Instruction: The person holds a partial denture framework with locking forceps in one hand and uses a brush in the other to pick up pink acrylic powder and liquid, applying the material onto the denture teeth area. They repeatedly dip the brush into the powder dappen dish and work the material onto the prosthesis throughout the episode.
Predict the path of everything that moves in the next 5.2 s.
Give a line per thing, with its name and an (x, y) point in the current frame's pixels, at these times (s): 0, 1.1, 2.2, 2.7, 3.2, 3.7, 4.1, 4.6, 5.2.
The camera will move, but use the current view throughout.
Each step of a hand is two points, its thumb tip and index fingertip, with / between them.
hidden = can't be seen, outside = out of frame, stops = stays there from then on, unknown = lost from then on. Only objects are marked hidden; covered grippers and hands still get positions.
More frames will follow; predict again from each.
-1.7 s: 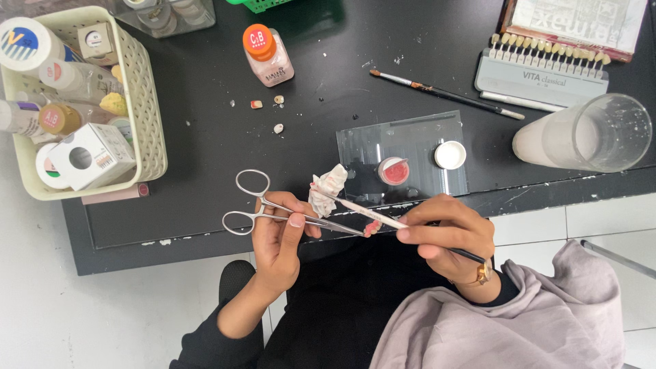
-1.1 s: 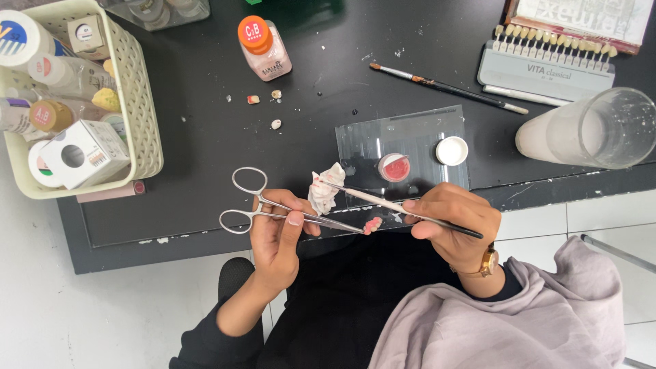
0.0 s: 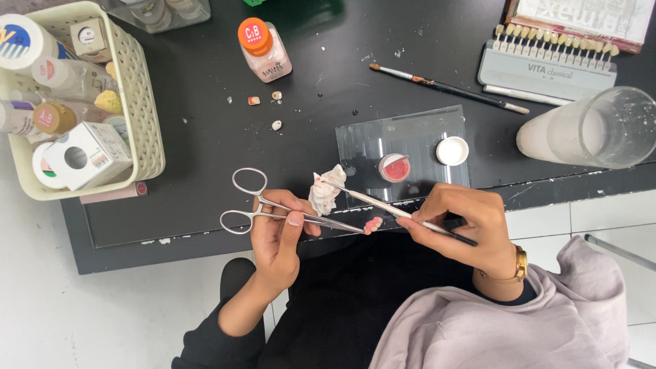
white-handled fine brush: (403, 214) (437, 236) (466, 262) stops
right hand: (404, 223)/(420, 221) (416, 234)/(424, 224) (409, 241)/(432, 243) stops

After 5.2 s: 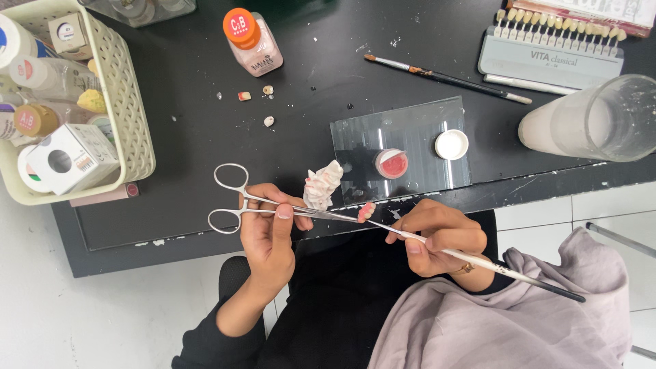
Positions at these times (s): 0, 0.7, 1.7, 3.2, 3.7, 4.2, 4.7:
white-handled fine brush: (466, 257) (472, 259) (470, 254) (472, 253) (471, 253) (473, 254) (481, 253)
right hand: (407, 235)/(430, 241) (416, 234)/(438, 238) (412, 230)/(432, 236) (412, 228)/(433, 237) (412, 227)/(433, 235) (414, 226)/(433, 233) (422, 227)/(441, 233)

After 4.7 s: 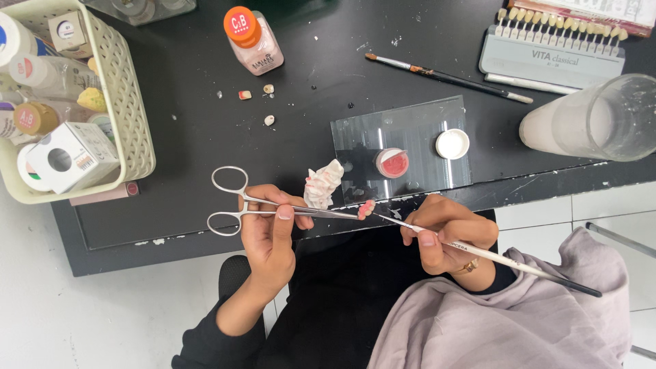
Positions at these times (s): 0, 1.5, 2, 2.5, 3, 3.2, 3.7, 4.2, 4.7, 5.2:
right hand: (423, 226)/(442, 232) (413, 229)/(435, 238) (412, 227)/(433, 236) (413, 227)/(433, 236) (416, 225)/(435, 234) (419, 224)/(436, 234) (430, 223)/(452, 222) (416, 226)/(435, 234) stops

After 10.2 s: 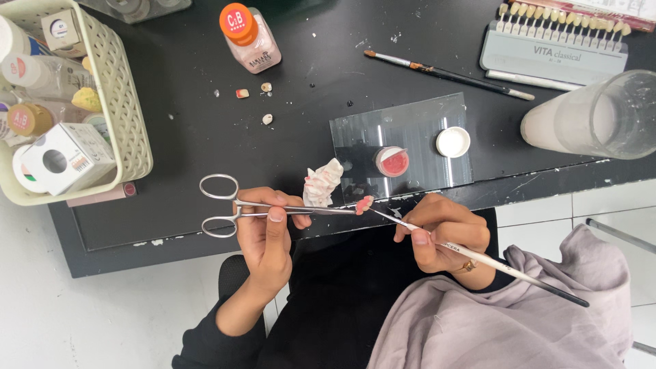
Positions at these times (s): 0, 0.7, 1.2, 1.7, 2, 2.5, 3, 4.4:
steel locking forceps: (271, 208) (271, 208) (271, 208) (271, 208) (270, 208) (270, 204) (266, 206) (269, 232)
small pink partial denture: (364, 205) (364, 206) (364, 206) (364, 206) (364, 206) (362, 210) (357, 180) (358, 178)
white-handled fine brush: (474, 255) (469, 254) (466, 254) (467, 255) (468, 254) (477, 250) (444, 243) (511, 209)
left hand: (276, 210)/(278, 201) (276, 209)/(279, 200) (277, 210)/(279, 200) (277, 210)/(279, 201) (276, 210)/(278, 201) (272, 204)/(275, 196) (274, 206)/(267, 195) (275, 236)/(298, 215)
right hand: (415, 225)/(436, 241) (411, 226)/(434, 241) (408, 227)/(432, 242) (407, 227)/(431, 243) (409, 227)/(433, 242) (432, 231)/(458, 229) (425, 232)/(446, 227) (482, 206)/(474, 183)

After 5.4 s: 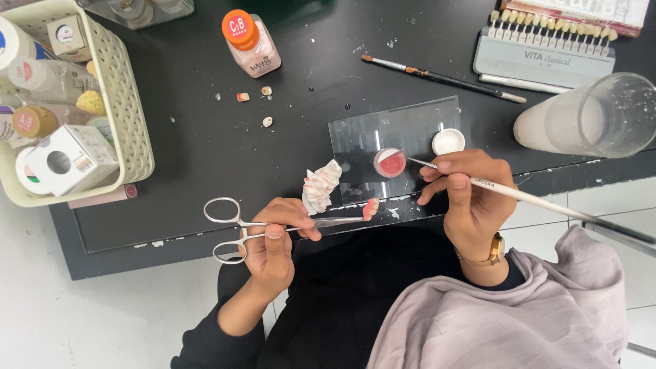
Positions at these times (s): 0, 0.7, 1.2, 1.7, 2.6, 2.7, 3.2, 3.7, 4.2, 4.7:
steel locking forceps: (273, 228) (275, 220) (278, 216) (278, 211) (264, 209) (263, 210) (260, 216) (267, 218) (269, 221) (267, 223)
small pink partial denture: (370, 209) (369, 204) (369, 217) (365, 221) (355, 207) (355, 207) (352, 211) (361, 215) (366, 218) (366, 221)
white-handled fine brush: (518, 194) (502, 184) (512, 192) (491, 190) (474, 232) (474, 234) (466, 248) (469, 253) (471, 257) (471, 259)
left hand: (273, 228)/(307, 223) (274, 219)/(306, 214) (271, 213)/(305, 215) (268, 206)/(301, 208) (258, 211)/(286, 204) (257, 212)/(284, 205) (255, 216)/(280, 209) (262, 219)/(288, 211) (268, 221)/(295, 215) (267, 224)/(294, 221)
right hand: (457, 173)/(452, 162) (449, 163)/(443, 155) (459, 168)/(451, 160) (444, 165)/(448, 158) (406, 210)/(429, 207) (404, 213)/(428, 210) (395, 226)/(411, 226) (404, 228)/(425, 226) (411, 230)/(428, 229) (410, 232)/(425, 232)

